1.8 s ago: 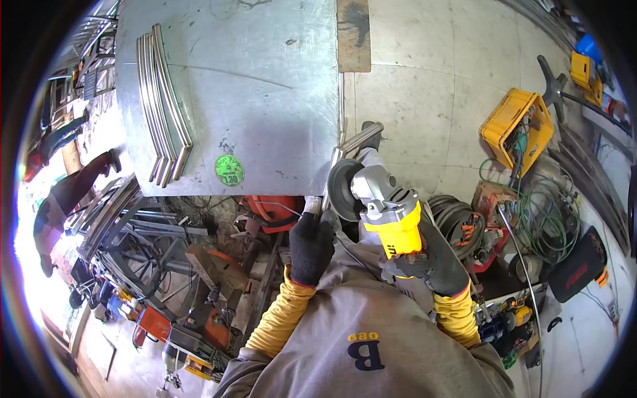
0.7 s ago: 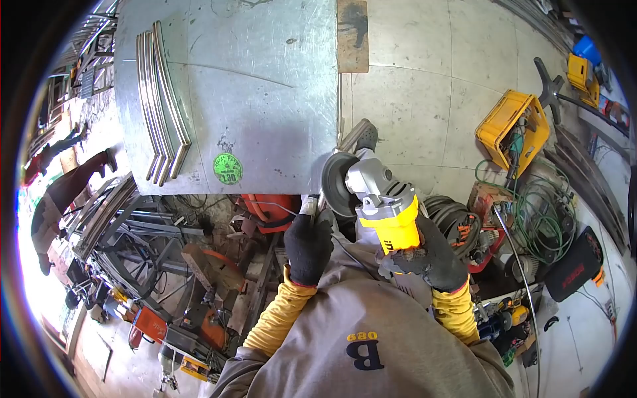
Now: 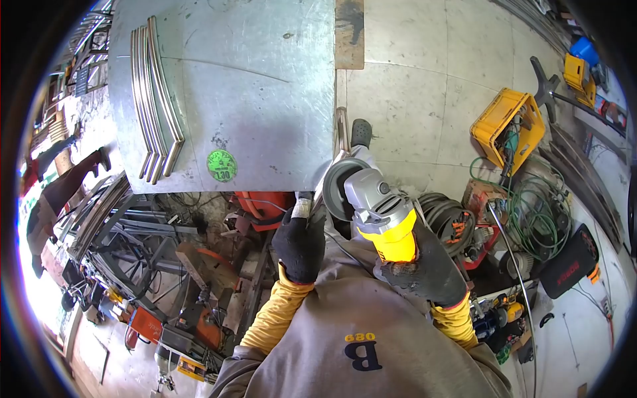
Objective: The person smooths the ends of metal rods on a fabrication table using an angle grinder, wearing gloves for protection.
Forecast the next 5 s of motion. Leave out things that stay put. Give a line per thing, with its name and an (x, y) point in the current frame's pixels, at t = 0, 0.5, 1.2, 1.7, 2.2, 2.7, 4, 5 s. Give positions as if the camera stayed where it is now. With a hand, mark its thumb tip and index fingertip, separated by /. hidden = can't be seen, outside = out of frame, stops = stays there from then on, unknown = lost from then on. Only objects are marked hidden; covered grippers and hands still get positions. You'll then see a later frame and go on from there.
yellow angle grinder: (391, 231) (401, 231) (527, 265) (530, 282) (523, 285) (523, 277) (511, 264) (521, 262)
bent steel tube: (328, 173) (331, 175) (226, 228) (88, 337) (78, 317) (111, 295) (256, 134) (313, 155)
left hand: (315, 216)/(306, 194) (317, 213)/(307, 198) (210, 252)/(189, 218) (94, 321)/(66, 342) (86, 306)/(52, 317) (118, 299)/(75, 281) (294, 201)/(267, 181) (305, 168)/(301, 147)
right hand: (378, 268)/(385, 221) (391, 264)/(395, 230) (519, 282)/(527, 230) (510, 299)/(530, 245) (502, 304)/(521, 250) (506, 298)/(518, 243) (503, 278)/(511, 230) (510, 279)/(516, 232)

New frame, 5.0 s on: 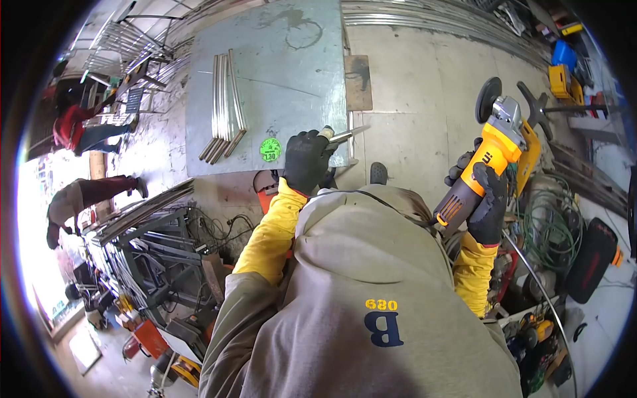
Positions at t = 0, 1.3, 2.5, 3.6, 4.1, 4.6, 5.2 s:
yellow angle grinder: (488, 159) (404, 180) (401, 170) (398, 165) (400, 165) stops
bent steel tube: (338, 137) (352, 147) stops
left hand: (333, 147)/(331, 130) (328, 153)/(339, 140) (332, 153)/(329, 147) (331, 157)/(333, 147) (330, 154)/(331, 147) (331, 157)/(332, 144) (335, 154)/(334, 141)
right hand: (481, 166)/(477, 146) (393, 204)/(402, 179) (390, 192)/(402, 169) (389, 182)/(398, 171) (391, 183)/(398, 171) (395, 185)/(398, 172) (395, 189)/(398, 173)

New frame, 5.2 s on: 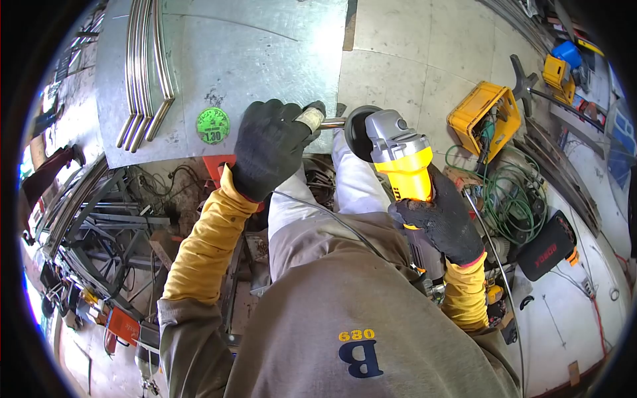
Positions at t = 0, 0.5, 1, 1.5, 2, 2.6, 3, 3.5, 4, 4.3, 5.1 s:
left hand: (311, 134)/(311, 116) (313, 132)/(322, 107) (312, 134)/(306, 120) (312, 135)/(316, 111) (312, 129)/(317, 108) (312, 129)/(318, 109) (312, 131)/(318, 110) (313, 129)/(319, 108) (316, 121)/(316, 109) (316, 120)/(314, 111) (312, 131)/(313, 113)

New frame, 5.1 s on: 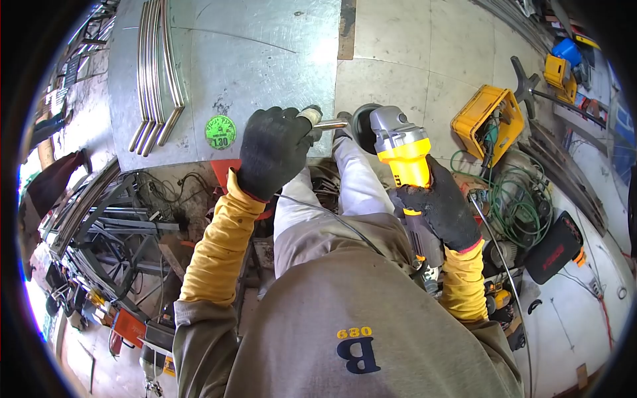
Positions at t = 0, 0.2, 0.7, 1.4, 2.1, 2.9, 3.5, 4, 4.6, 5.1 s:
yellow angle grinder: (409, 167) (407, 168) (407, 168) (406, 168) (406, 167) (405, 173) (402, 179) stops
left hand: (312, 136)/(312, 120) (316, 133)/(315, 117) (316, 127)/(314, 113) (316, 124)/(309, 120) (319, 123)/(305, 126) (322, 116)/(306, 124) (320, 114)/(308, 125) (317, 118)/(310, 123) (321, 115)/(313, 118) (323, 113)/(309, 122)
right hand: (397, 192)/(399, 171) (396, 193)/(399, 173) (395, 193)/(397, 170) (393, 196)/(396, 169) (394, 194)/(397, 168) (392, 199)/(396, 172) stops

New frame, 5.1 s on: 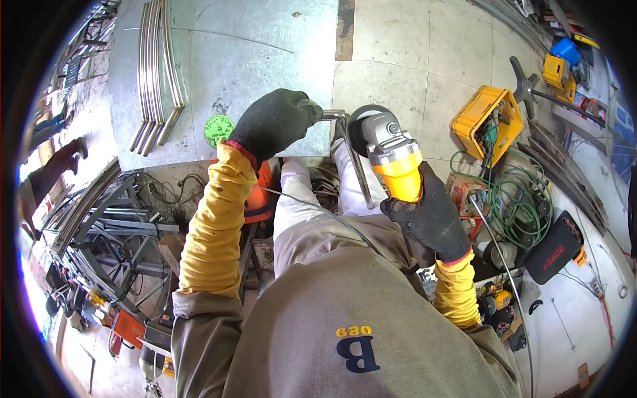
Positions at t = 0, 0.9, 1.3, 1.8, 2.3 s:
bent steel tube: (335, 114) (334, 115) (328, 124) (329, 128) (329, 130)
left hand: (320, 113)/(308, 122) (320, 110)/(309, 121) (317, 131)/(313, 114) (311, 141)/(311, 122) (306, 137)/(309, 129)

